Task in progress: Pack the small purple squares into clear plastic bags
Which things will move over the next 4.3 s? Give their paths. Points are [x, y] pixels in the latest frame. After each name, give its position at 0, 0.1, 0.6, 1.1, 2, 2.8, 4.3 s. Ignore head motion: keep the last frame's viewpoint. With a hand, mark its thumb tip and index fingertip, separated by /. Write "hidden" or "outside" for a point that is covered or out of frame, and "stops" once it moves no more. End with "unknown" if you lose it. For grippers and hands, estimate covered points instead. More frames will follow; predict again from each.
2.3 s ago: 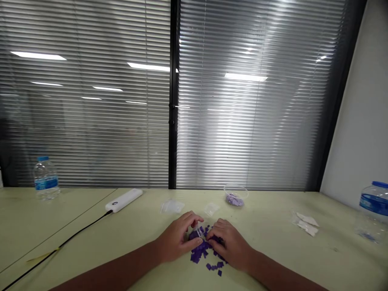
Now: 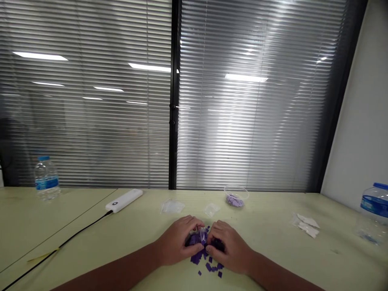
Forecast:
right hand: [208, 247]/[211, 247] [208, 249]/[210, 247] [208, 251]/[209, 240] [209, 253]/[212, 245] [210, 240]/[210, 243] [209, 243]/[209, 245] [208, 254]/[204, 244]

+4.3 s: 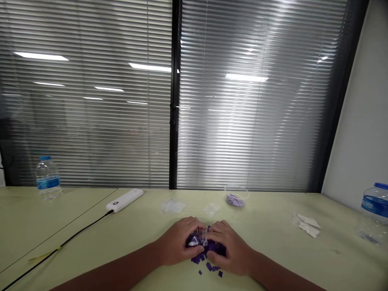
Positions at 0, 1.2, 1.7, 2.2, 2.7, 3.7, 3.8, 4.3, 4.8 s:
right hand: [209, 254]/[204, 244] [213, 243]/[206, 241] [211, 247]/[205, 245] [211, 248]/[205, 245] [212, 245]/[208, 245] [211, 244]/[208, 244] [211, 244]/[207, 243] [216, 235]/[217, 238] [214, 242]/[209, 238]

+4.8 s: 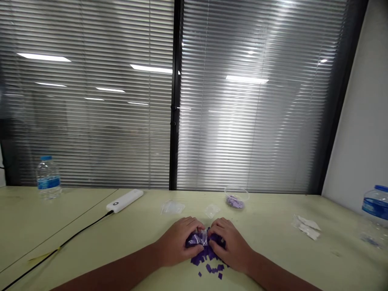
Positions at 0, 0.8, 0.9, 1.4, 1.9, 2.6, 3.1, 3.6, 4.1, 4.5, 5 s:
left hand: [200, 249]/[204, 234] [201, 249]/[205, 234] [201, 249]/[205, 234] [201, 248]/[205, 234] [201, 250]/[204, 235] [200, 250]/[205, 235] [200, 250]/[205, 235] [200, 250]/[205, 235] [200, 250]/[205, 235] [200, 251]/[205, 234] [203, 259]/[206, 240]
right hand: [214, 243]/[209, 240] [210, 246]/[205, 236] [209, 251]/[205, 240] [207, 262]/[205, 246] [209, 248]/[208, 244] [211, 243]/[209, 240] [213, 245]/[213, 241] [214, 242]/[213, 243] [213, 242]/[212, 244] [213, 236]/[214, 240] [210, 242]/[209, 246]

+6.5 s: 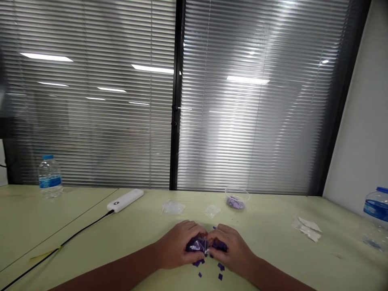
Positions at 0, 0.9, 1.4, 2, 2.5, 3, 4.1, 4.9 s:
small clear plastic bag with purple squares: [198, 243] [193, 236] [178, 221] [185, 226] [192, 243] [194, 243] [201, 236] [200, 239]
left hand: [205, 260]/[206, 241] [202, 246]/[204, 231] [180, 198]/[189, 215] [190, 210]/[191, 231] [196, 235]/[193, 243] [197, 239]/[198, 242] [197, 238]/[199, 238] [195, 253]/[193, 244]
right hand: [208, 249]/[209, 244] [212, 238]/[212, 244] [212, 240]/[213, 247] [212, 240]/[211, 245] [211, 261]/[199, 248] [209, 270]/[194, 255] [213, 243]/[202, 224] [214, 246]/[211, 243]

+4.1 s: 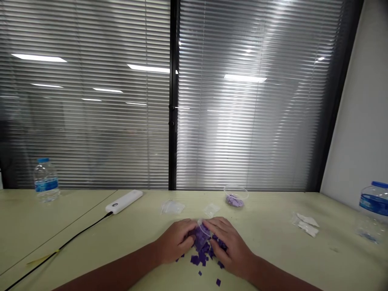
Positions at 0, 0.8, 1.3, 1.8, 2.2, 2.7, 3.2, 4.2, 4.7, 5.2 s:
left hand: [197, 237]/[199, 237] [195, 252]/[193, 243] [196, 250]/[195, 243] [196, 250]/[198, 241] [201, 245]/[202, 234] [200, 234]/[193, 240] [201, 240]/[194, 242] [197, 220]/[192, 227] [199, 229]/[196, 232] [201, 240]/[203, 222]
right hand: [213, 241]/[202, 223] [214, 244]/[210, 242] [214, 244]/[210, 240] [212, 247]/[214, 246] [211, 245]/[213, 248] [214, 235]/[210, 234] [213, 239]/[207, 229] [212, 238]/[211, 243] [214, 238]/[207, 222] [211, 243]/[201, 223]

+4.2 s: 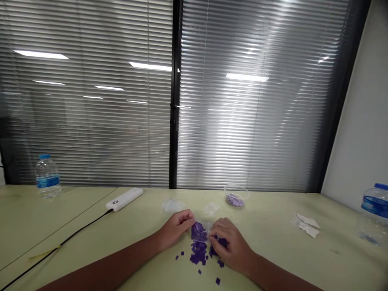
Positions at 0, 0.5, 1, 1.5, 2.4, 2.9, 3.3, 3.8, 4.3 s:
small clear plastic bag with purple squares: [200, 231] [204, 231] [198, 228] [194, 226] [192, 229] [192, 235] stops
left hand: [197, 219]/[192, 226] [199, 228]/[195, 231] [200, 239]/[203, 221] [194, 232]/[197, 225] [192, 237]/[196, 230] [201, 242]/[196, 232] [200, 242]/[200, 229] [202, 238]/[203, 221] [202, 243]/[204, 223]
right hand: [212, 237]/[211, 242] [213, 237]/[207, 221] [211, 242]/[201, 222] [213, 239]/[210, 240] stops

